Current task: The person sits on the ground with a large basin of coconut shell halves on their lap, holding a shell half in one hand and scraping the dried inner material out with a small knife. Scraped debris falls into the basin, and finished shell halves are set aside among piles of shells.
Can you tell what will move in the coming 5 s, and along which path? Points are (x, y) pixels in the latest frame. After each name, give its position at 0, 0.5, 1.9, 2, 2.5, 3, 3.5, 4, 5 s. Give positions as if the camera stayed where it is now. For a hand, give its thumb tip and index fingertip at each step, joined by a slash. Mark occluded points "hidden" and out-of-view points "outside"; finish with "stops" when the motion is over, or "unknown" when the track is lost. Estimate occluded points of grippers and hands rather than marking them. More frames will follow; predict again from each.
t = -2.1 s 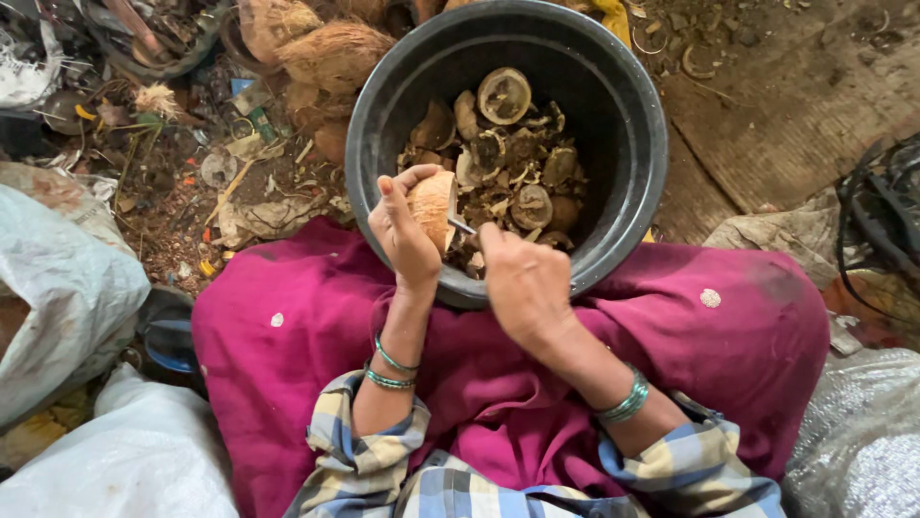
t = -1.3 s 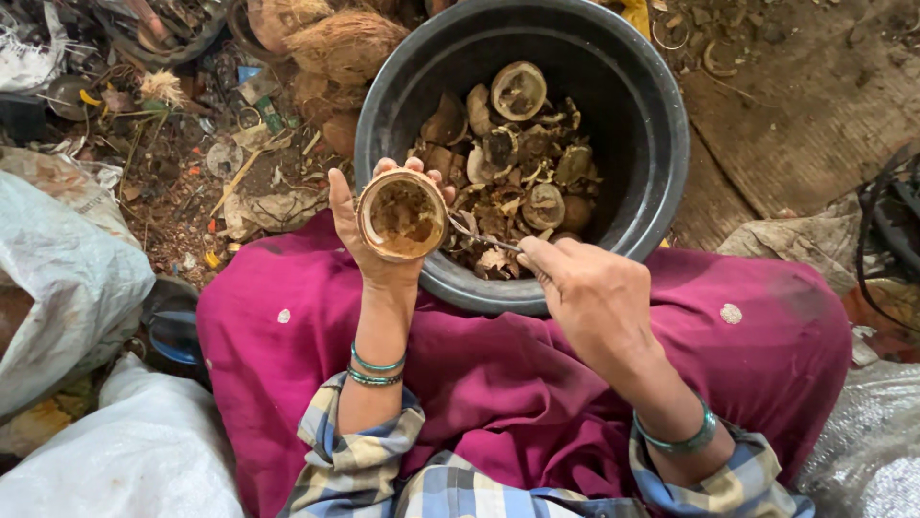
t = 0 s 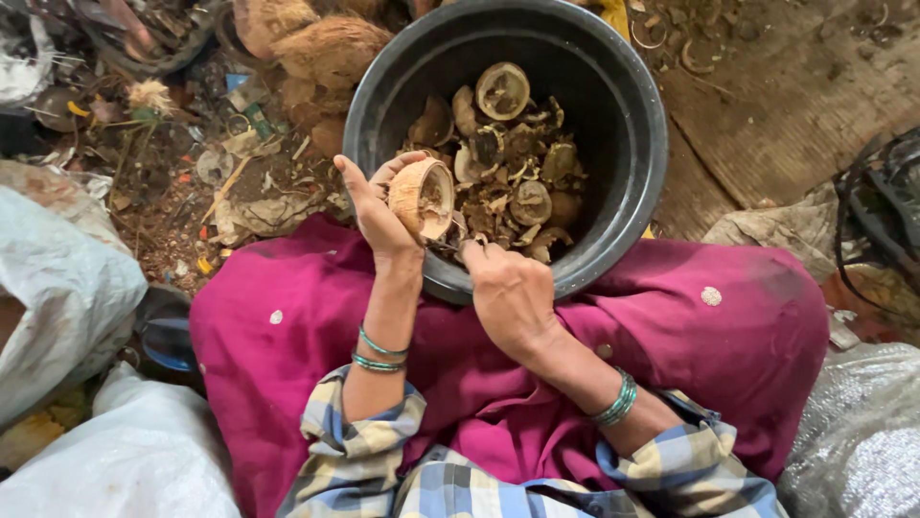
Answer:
coconut shell half: (423, 199) (427, 206) (427, 205) (424, 202) (453, 229) (454, 234) (464, 185) (472, 137) (491, 169)
small metal knife: (454, 248) (480, 236) (494, 212) (505, 207) (495, 230) (500, 214) (515, 184) (535, 137) (530, 134)
left hand: (335, 166)/(417, 158) (341, 161)/(422, 159) (360, 177)/(430, 169) (352, 174)/(423, 162) (338, 170)/(413, 180) (425, 167)/(440, 166) (473, 193)/(474, 187) (454, 151)/(446, 131) (420, 120)/(469, 118)
right hand: (481, 263)/(472, 260) (514, 255)/(500, 240) (520, 225)/(517, 226) (528, 225)/(532, 223) (512, 243)/(516, 246) (519, 229)/(524, 221) (530, 200)/(537, 183) (531, 173)/(544, 140) (521, 166)/(517, 150)

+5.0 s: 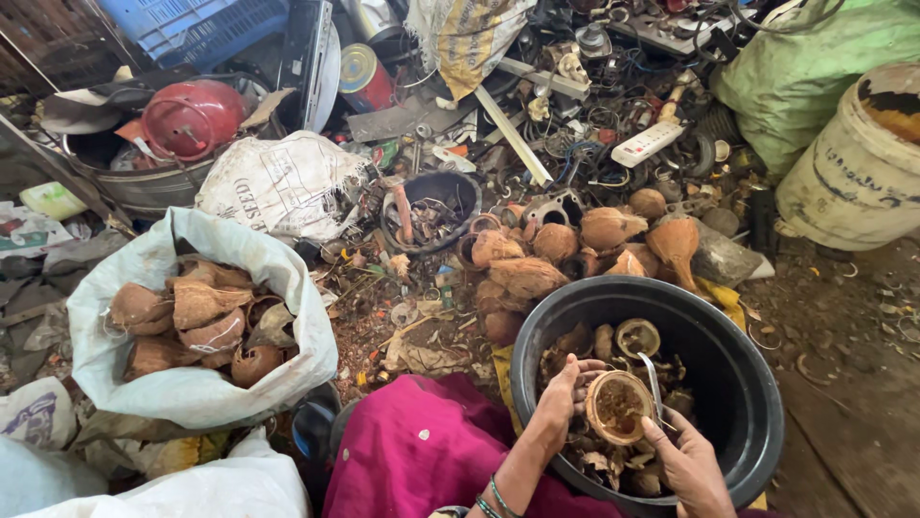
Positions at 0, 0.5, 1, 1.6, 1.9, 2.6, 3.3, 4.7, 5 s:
coconut shell half: (620, 407) (614, 407) (631, 422) (601, 364) (603, 359) (572, 359) (572, 359) (580, 398) (583, 401)
small metal knife: (655, 391) (650, 387) (676, 390) (698, 355) (680, 347) (659, 381) (655, 371) (604, 453) (605, 452)
left hand: (571, 350)/(607, 362) (561, 343)/(614, 360) (609, 348)/(663, 381) (571, 326)/(605, 332) (569, 318)/(607, 326) (532, 324)/(571, 326) (529, 324)/(571, 327) (540, 344)/(590, 365) (547, 345)/(595, 370)
right hand: (644, 415)/(641, 401) (638, 415)/(634, 401) (660, 417)/(658, 404) (704, 396)/(697, 363) (705, 388)/(699, 358) (679, 403)/(686, 389) (679, 405)/(680, 389) (667, 491)/(641, 456) (670, 492)/(643, 457)

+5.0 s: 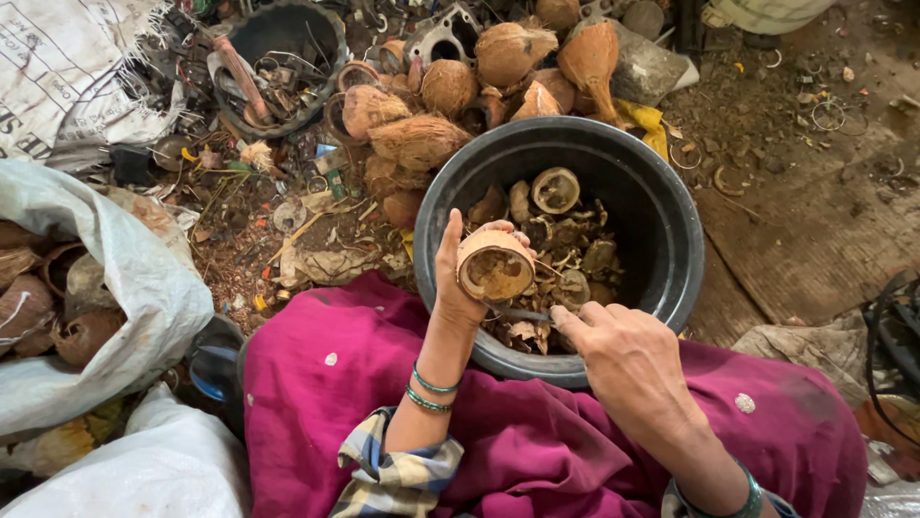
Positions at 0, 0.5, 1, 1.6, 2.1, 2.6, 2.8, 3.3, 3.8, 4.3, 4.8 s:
coconut shell half: (496, 266) (500, 269) (482, 253) (495, 269) (475, 251) (488, 262) (494, 271) (476, 260) (482, 257) (472, 258) (489, 268)
small metal knife: (523, 314) (516, 315) (503, 304) (511, 313) (496, 292) (521, 309) (513, 313) (496, 301) (518, 281) (505, 302) (524, 312)
left hand: (450, 211)/(506, 228) (459, 213)/(513, 233) (426, 219)/(485, 220) (445, 217)/(506, 229) (405, 232)/(468, 214) (439, 223)/(492, 221) (449, 223)/(505, 234) (411, 228)/(473, 222) (443, 220)/(477, 229) (417, 224)/(464, 221) (440, 214)/(500, 231)
right hand: (589, 337)/(562, 309) (566, 341)/(553, 313) (556, 326)/(537, 305) (552, 331)/(544, 319) (528, 323)/(521, 307) (574, 328)/(561, 314) (563, 334)/(546, 313) (528, 318)/(523, 313) (545, 302)/(543, 301) (537, 314)/(531, 313) (563, 330)/(552, 323)

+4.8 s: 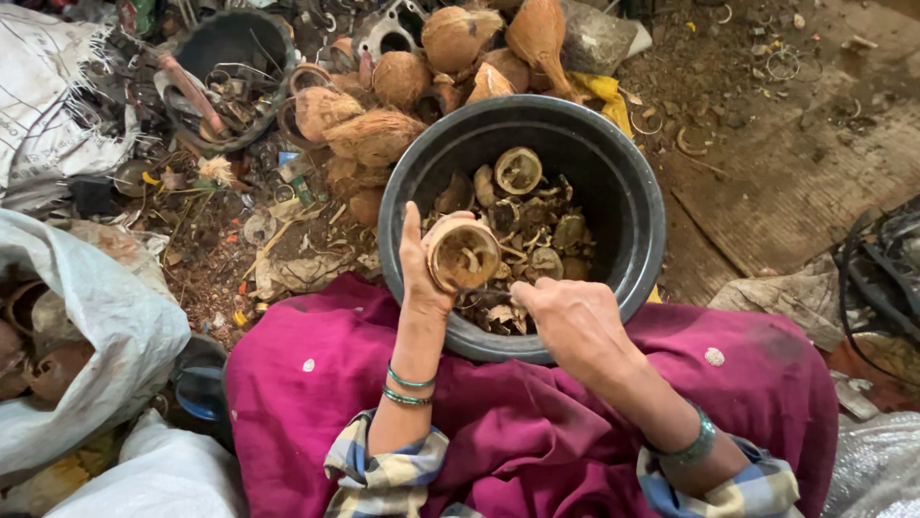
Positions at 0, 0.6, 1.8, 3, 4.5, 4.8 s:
small metal knife: (499, 292) (473, 303) (466, 300) (460, 293) (477, 276) (508, 260)
left hand: (407, 205)/(469, 215) (395, 211)/(473, 223) (383, 219)/(459, 221) (374, 235)/(438, 221) (377, 226)/(444, 216) (372, 228)/(434, 215)
right hand: (539, 305)/(527, 300) (501, 325)/(501, 323) (497, 321)/(498, 309) (494, 315)/(492, 308) (510, 289)/(517, 290) (532, 276)/(541, 281)

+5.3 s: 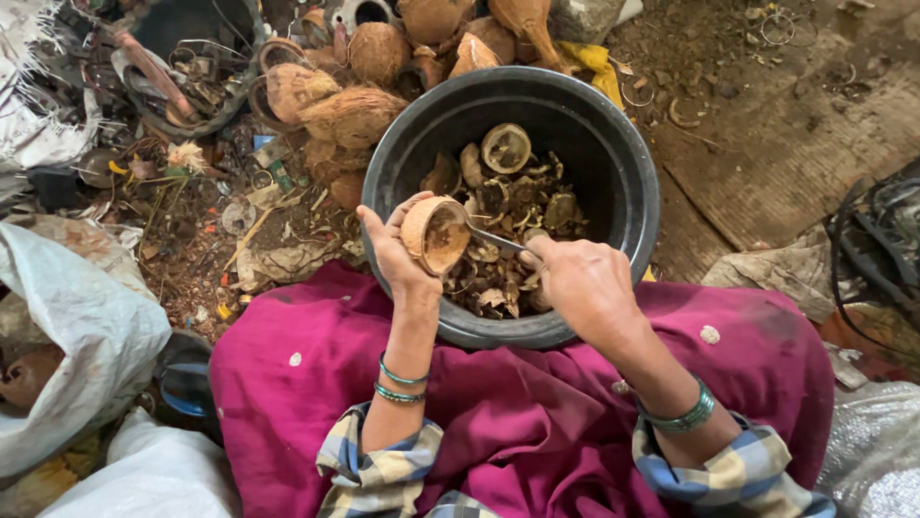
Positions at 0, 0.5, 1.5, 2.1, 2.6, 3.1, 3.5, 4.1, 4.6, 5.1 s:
coconut shell half: (436, 235) (439, 235) (438, 255) (435, 242) (426, 235) (430, 242) (459, 263) (428, 236) (423, 240) (464, 275)
small metal knife: (499, 240) (491, 251) (468, 293) (459, 291) (460, 280) (482, 272) (480, 299) (454, 280) (460, 266) (483, 306)
left hand: (357, 210)/(423, 196) (360, 210)/(428, 196) (383, 197)/(448, 213) (367, 203)/(439, 204) (338, 220)/(411, 199) (355, 208)/(431, 198) (388, 199)/(468, 221) (345, 217)/(417, 199) (341, 221)/(413, 201) (406, 204)/(481, 238)
right hand: (529, 258)/(531, 259) (520, 266)/(525, 268) (519, 307)/(507, 290) (490, 312)/(486, 294) (498, 297)/(492, 294) (521, 287)/(515, 284) (512, 317)/(509, 310) (486, 299)/(482, 298) (493, 288)/(492, 285) (518, 326)/(511, 315)

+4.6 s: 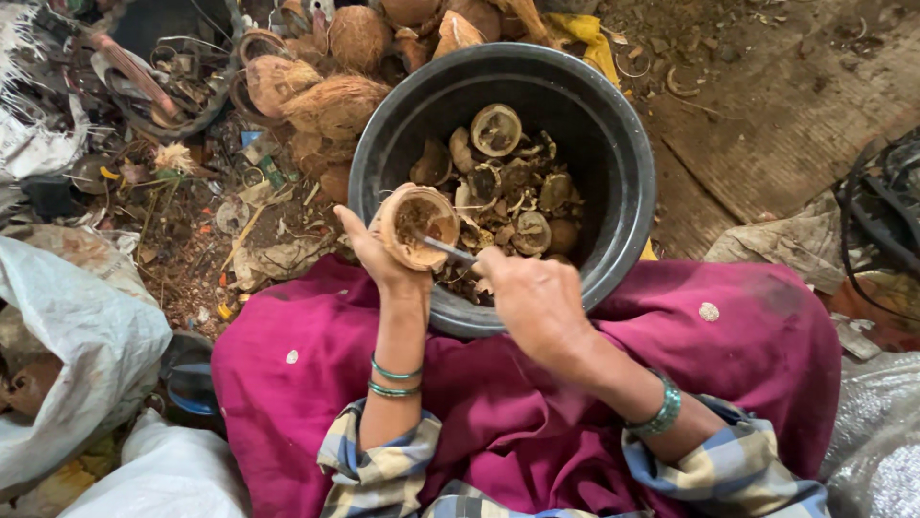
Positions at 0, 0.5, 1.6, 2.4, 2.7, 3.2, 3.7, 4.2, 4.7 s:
coconut shell half: (418, 227) (461, 260) (417, 224) (415, 224) (426, 233) (445, 222) (405, 238) (422, 273) (403, 247)
small metal knife: (454, 252) (479, 291) (452, 266) (465, 241) (464, 269) (517, 238) (456, 280) (468, 283) (441, 286)
left hand: (334, 212)/(405, 187) (398, 191)/(476, 222) (350, 212)/(411, 189) (351, 194)/(404, 184) (362, 188)/(424, 191) (419, 191)/(437, 185) (327, 206)/(391, 196) (344, 208)/(426, 234) (312, 219)/(399, 203)
right hand: (489, 273)/(489, 270) (515, 310)/(509, 299) (475, 279)/(466, 266) (506, 262)/(498, 252) (505, 278)/(499, 279) (548, 249)/(549, 245) (510, 296)/(497, 286) (493, 317)/(483, 287) (468, 308)/(468, 302)

